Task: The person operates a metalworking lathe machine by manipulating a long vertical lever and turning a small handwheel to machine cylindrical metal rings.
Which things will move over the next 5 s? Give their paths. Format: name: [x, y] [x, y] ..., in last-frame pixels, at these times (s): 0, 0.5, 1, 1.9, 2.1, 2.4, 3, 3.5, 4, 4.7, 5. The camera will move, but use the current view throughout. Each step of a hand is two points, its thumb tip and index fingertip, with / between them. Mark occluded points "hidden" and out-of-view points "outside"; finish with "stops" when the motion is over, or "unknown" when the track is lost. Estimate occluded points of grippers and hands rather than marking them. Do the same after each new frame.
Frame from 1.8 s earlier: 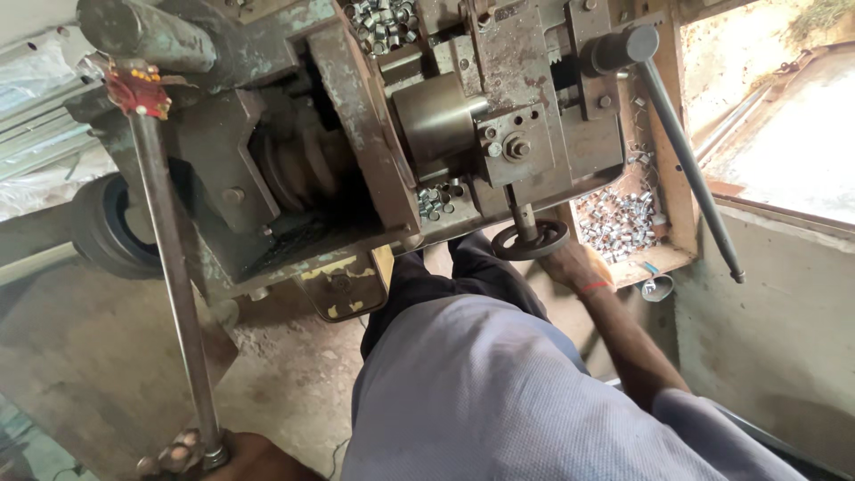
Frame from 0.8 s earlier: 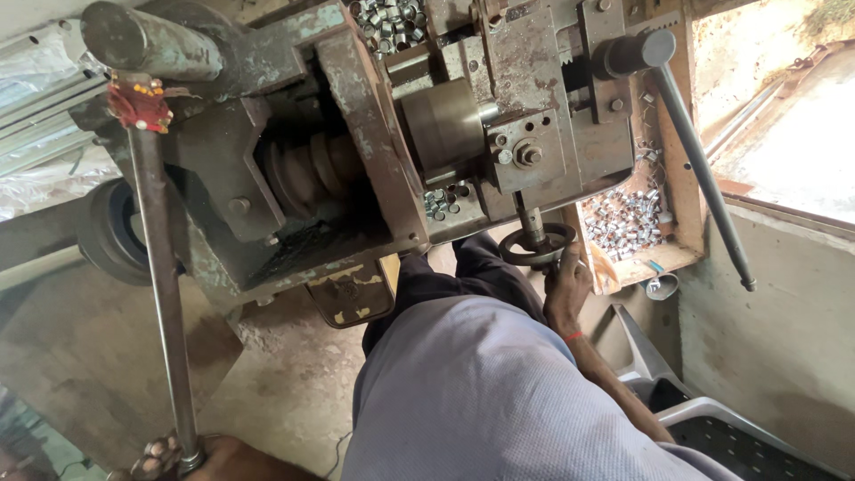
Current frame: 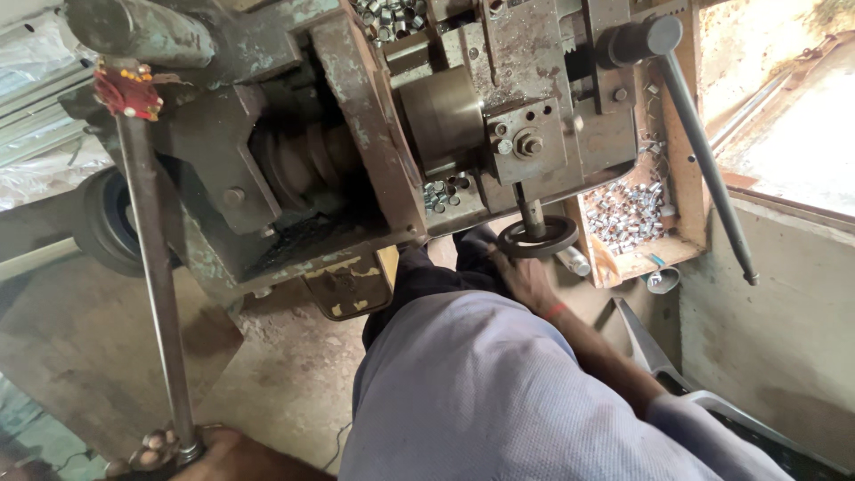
long steel lever with red cloth: [159, 281] [163, 279] [165, 281] [169, 283] [167, 283] [163, 281] [176, 282] [168, 285] stops
right hand: [505, 251]/[509, 242] [514, 253]/[506, 241] [548, 253]/[537, 248] [599, 231]/[568, 265] [586, 230]/[560, 262] [519, 247]/[518, 245] [534, 247]/[527, 241] [524, 248]/[522, 245] [587, 241]/[555, 273] [518, 253]/[515, 264] [563, 249]/[557, 247]

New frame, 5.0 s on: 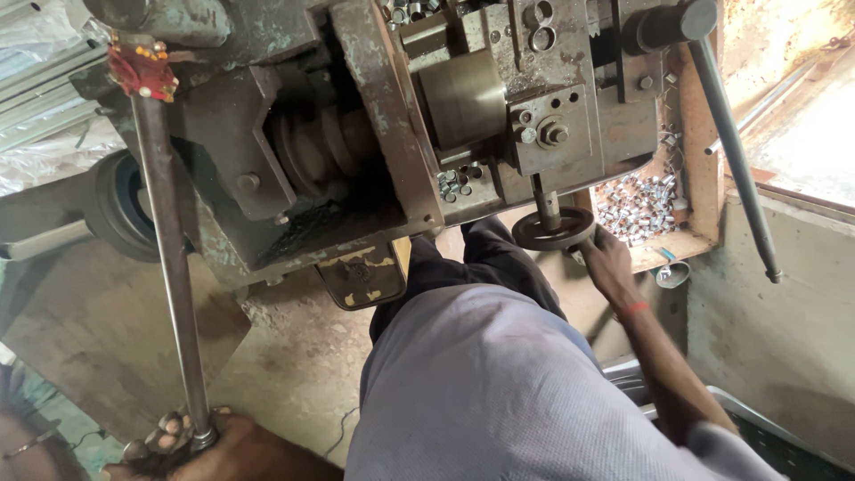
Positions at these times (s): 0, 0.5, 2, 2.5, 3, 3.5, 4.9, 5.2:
left hand: [112, 480]/[122, 457] [162, 450]/[126, 466] [158, 423]/[115, 450] [165, 437]/[113, 468] [176, 423]/[124, 463] [189, 418]/[125, 458] [178, 424]/[130, 462] [177, 423]/[119, 463]
right hand: [577, 240]/[569, 239] [541, 241]/[534, 234] [559, 239]/[549, 253] [536, 257]/[536, 270] [537, 256]/[532, 258] [564, 245]/[548, 266] [534, 251]/[529, 238] [524, 254]/[524, 250]

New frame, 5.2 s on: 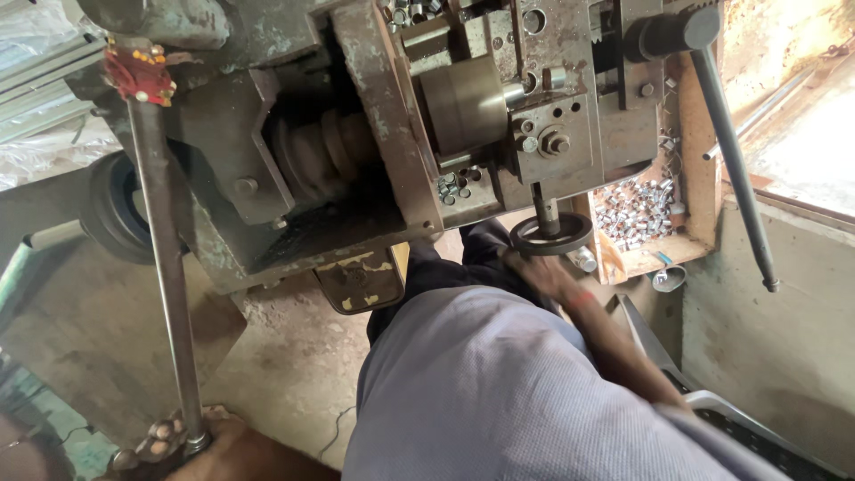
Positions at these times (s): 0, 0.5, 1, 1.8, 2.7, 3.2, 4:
left hand: [169, 430]/[110, 472] [183, 427]/[115, 474] [96, 459]/[125, 438] [172, 435]/[107, 479] [112, 480]/[113, 455] outside/[116, 457] outside/[110, 461]
right hand: [522, 254]/[522, 250] [544, 250]/[537, 264] [609, 227]/[576, 261] [558, 257]/[549, 256] [520, 251]/[520, 254] [604, 231]/[570, 264] [541, 235]/[541, 235]

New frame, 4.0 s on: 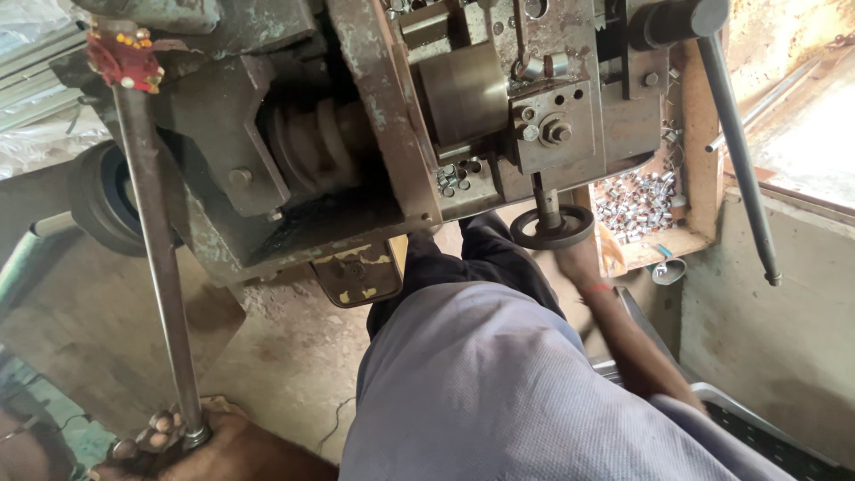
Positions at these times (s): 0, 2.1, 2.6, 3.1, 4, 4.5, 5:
right hand: [542, 228]/[542, 229] [608, 223]/[571, 257] [511, 240]/[516, 231] [544, 236]/[535, 222] [573, 229]/[548, 258] [609, 223]/[573, 251] [511, 239]/[513, 236]

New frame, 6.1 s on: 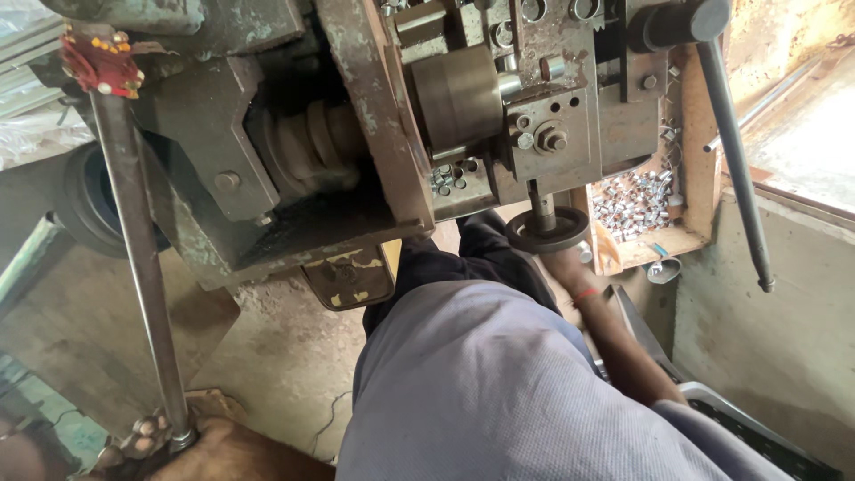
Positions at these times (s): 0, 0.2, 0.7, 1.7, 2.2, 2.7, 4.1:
right hand: [536, 231]/[537, 234] [549, 240]/[536, 261] [610, 224]/[572, 256] [527, 247]/[524, 246] [559, 249]/[549, 243] [582, 234]/[558, 265] [528, 257]/[522, 251]

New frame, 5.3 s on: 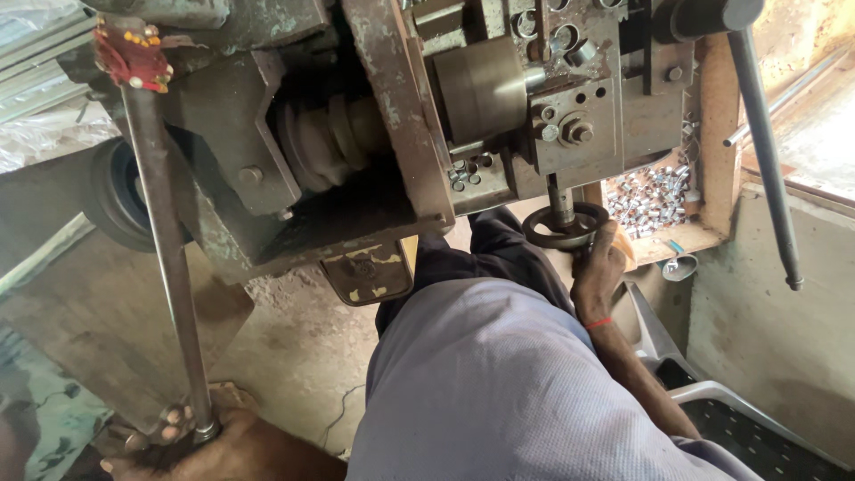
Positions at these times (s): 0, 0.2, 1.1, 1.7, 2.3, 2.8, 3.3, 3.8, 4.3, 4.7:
left hand: [173, 431]/[111, 469] [175, 430]/[112, 465] [172, 421]/[112, 465] [165, 423]/[108, 468] [171, 432]/[114, 470] [166, 432]/[118, 457] [170, 424]/[118, 459] [188, 431]/[129, 469] [170, 419]/[108, 469] [158, 413]/[102, 457]
right hand: [615, 224]/[573, 243] [632, 217]/[587, 239] [555, 252]/[549, 261] [552, 251]/[545, 246] [609, 227]/[571, 239] [631, 214]/[589, 243] [538, 227]/[537, 216] [555, 235]/[546, 224] [560, 225]/[557, 216] [608, 224]/[569, 234]

